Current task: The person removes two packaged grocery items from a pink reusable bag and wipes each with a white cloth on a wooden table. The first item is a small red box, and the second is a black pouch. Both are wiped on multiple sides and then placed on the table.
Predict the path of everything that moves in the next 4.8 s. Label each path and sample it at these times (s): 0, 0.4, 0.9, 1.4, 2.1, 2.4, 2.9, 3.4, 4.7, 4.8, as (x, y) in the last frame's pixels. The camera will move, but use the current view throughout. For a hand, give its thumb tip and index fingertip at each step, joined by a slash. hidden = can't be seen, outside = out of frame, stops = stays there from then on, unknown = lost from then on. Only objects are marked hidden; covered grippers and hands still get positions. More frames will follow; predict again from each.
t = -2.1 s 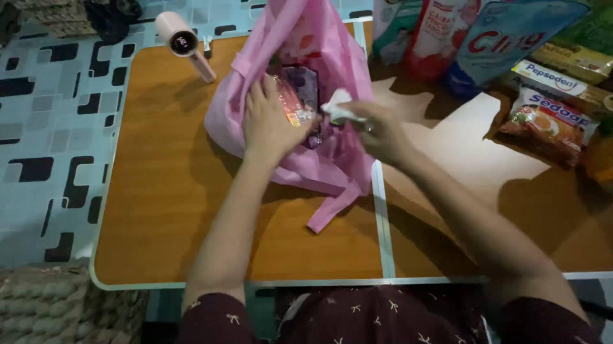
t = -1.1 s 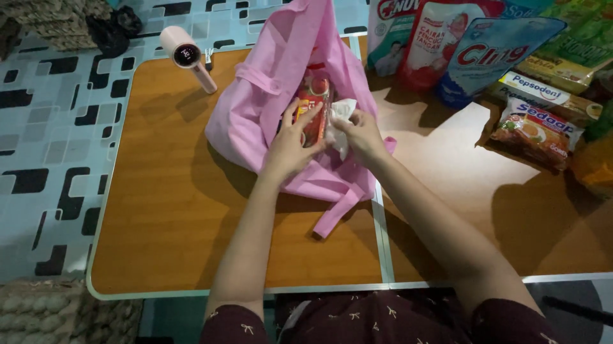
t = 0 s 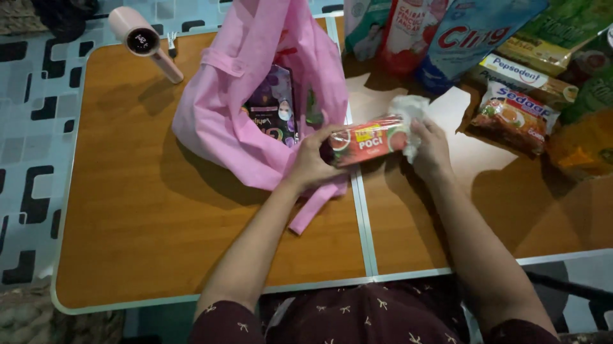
red Teh Poci tea box: (369, 141) (381, 61) (367, 67) (369, 67) (350, 93) (333, 78) (336, 83) (323, 81) (381, 55) (382, 56)
white wiping cloth: (410, 117) (414, 23) (403, 14) (403, 17) (408, 29) (453, 5) (408, 20) (364, 60) (405, 10) (406, 11)
left hand: (352, 173)/(350, 135) (332, 75)/(315, 28) (289, 40)/(312, 27) (291, 46)/(313, 38) (323, 44)/(376, 51) (306, 48)/(375, 43) (300, 71)/(319, 38) (280, 65)/(268, 36) (309, 44)/(324, 20) (308, 47)/(323, 22)
right hand: (410, 121)/(407, 116) (439, 43)/(411, 32) (424, 24)/(413, 28) (420, 29)/(410, 29) (433, 39)/(417, 24) (466, 22)/outside (398, 31)/(404, 19) (369, 63)/(349, 57) (442, 14)/(416, 7) (458, 14)/(426, 8)

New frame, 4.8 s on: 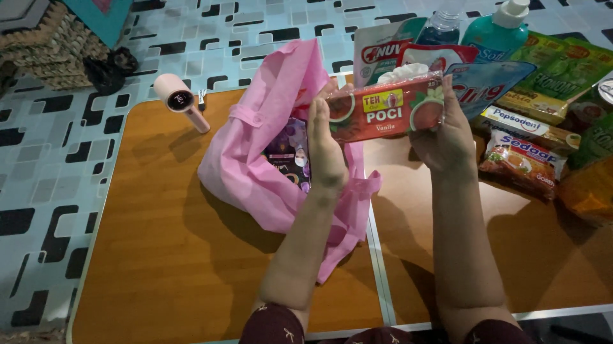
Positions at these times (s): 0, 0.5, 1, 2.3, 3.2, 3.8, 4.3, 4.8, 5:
red Teh Poci tea box: (385, 109) (392, 159) (369, 174) (374, 170) (384, 168) (384, 168) (385, 165) (385, 168) (379, 169)
white wiping cloth: (404, 74) (447, 103) (393, 150) (394, 146) (365, 162) (374, 157) (376, 155) (369, 159) (406, 143)
left hand: (322, 103)/(335, 82) (356, 153)/(363, 159) (356, 201)/(351, 166) stops
right hand: (448, 77)/(421, 71) (454, 116)/(454, 105) (367, 179)/(371, 159) (374, 178)/(376, 161) (350, 201)/(350, 173) (362, 192)/(363, 167) (364, 187)/(364, 166) (356, 195)/(356, 170) (391, 168)/(393, 148)

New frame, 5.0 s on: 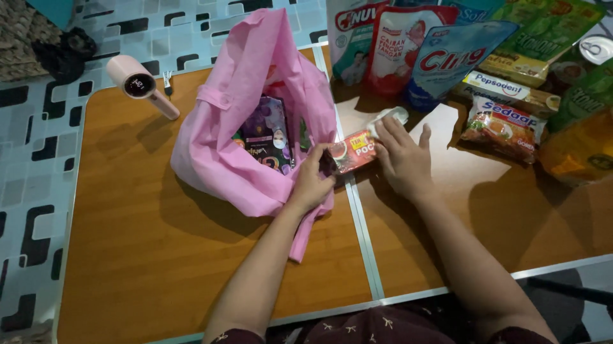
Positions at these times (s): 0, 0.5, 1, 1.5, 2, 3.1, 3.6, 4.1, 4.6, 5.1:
white wiping cloth: (389, 118) (386, 119) (386, 117) (383, 117) (375, 127) (378, 125) (382, 123) (392, 121) stops
left hand: (336, 181)/(338, 148) (336, 180)/(336, 148) (336, 178)/(336, 146) (334, 178)/(334, 143) (353, 190)/(338, 143) (347, 181)/(336, 147) stops
right hand: (375, 146)/(376, 124) (371, 148)/(373, 125) (370, 147)/(371, 124) (369, 148)/(368, 126) (364, 159)/(361, 140) (351, 162)/(358, 136) (356, 158)/(363, 133) (369, 149)/(375, 128) (377, 145)/(380, 128) (375, 145)/(377, 127)

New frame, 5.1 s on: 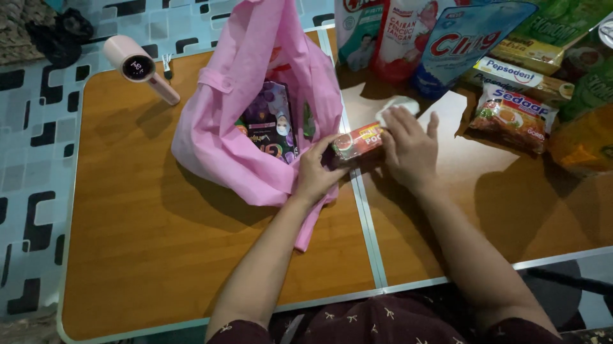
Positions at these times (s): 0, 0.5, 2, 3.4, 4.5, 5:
white wiping cloth: (397, 108) (393, 108) (388, 107) (350, 127) stops
right hand: (380, 133)/(383, 114) (379, 134)/(378, 117) (372, 139)/(372, 117) (336, 171)/(334, 146) (339, 168)/(334, 142) (333, 175)/(333, 146)

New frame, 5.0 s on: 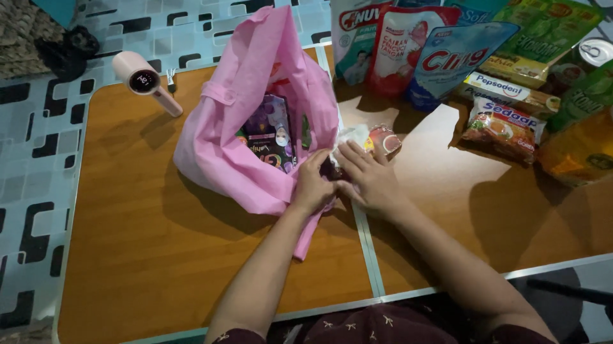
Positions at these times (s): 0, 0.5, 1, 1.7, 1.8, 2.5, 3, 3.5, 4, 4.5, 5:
red Teh Poci tea box: (368, 147) (369, 148) (370, 147) (371, 146) (359, 155) (363, 154) (357, 154) (362, 145) stops
white wiping cloth: (350, 139) (350, 139) (355, 137) (356, 135) (376, 124) (388, 121) (383, 120) (362, 130) (353, 133) (345, 137) (401, 123)
left hand: (346, 184)/(338, 151) (349, 183)/(337, 154) (351, 181)/(340, 152) (346, 183)/(338, 152) (348, 181)/(339, 152) (348, 180)/(346, 152) (361, 182)/(344, 146) (352, 179)/(337, 148) (349, 178)/(337, 149) (343, 179)/(335, 150) (337, 173)/(347, 150)
right hand: (332, 184)/(333, 156) (334, 182)/(336, 156) (340, 179)/(340, 153) (343, 172)/(341, 152) (365, 154)/(363, 138) (385, 148)/(374, 130) (380, 150)/(369, 135) (352, 165)/(347, 148) (339, 172)/(334, 150) (337, 178)/(330, 156) (408, 130)/(401, 117)

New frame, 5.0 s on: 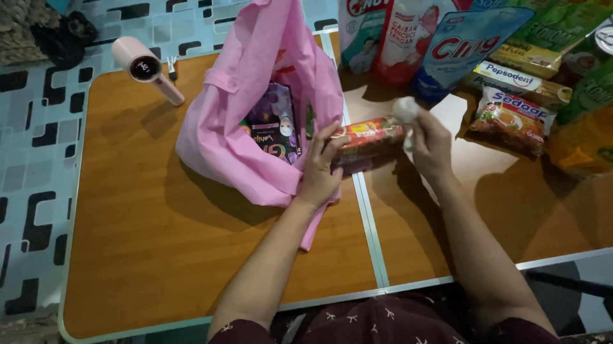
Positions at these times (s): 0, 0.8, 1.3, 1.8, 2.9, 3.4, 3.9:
red Teh Poci tea box: (369, 137) (364, 148) (366, 148) (366, 148) (376, 142) (471, 99) (584, 13)
white wiping cloth: (406, 113) (394, 112) (397, 111) (395, 112) (418, 123) (527, 97) (607, 50)
left hand: (340, 164)/(350, 140) (355, 176)/(345, 145) (355, 175)/(346, 146) (356, 175)/(345, 146) (366, 175)/(351, 131) (454, 109)/(422, 71) (539, 30)/outside
right hand: (413, 121)/(407, 107) (372, 143)/(376, 121) (379, 140)/(379, 121) (381, 139)/(380, 120) (401, 131)/(408, 123) (506, 96)/(511, 94) (594, 48)/outside

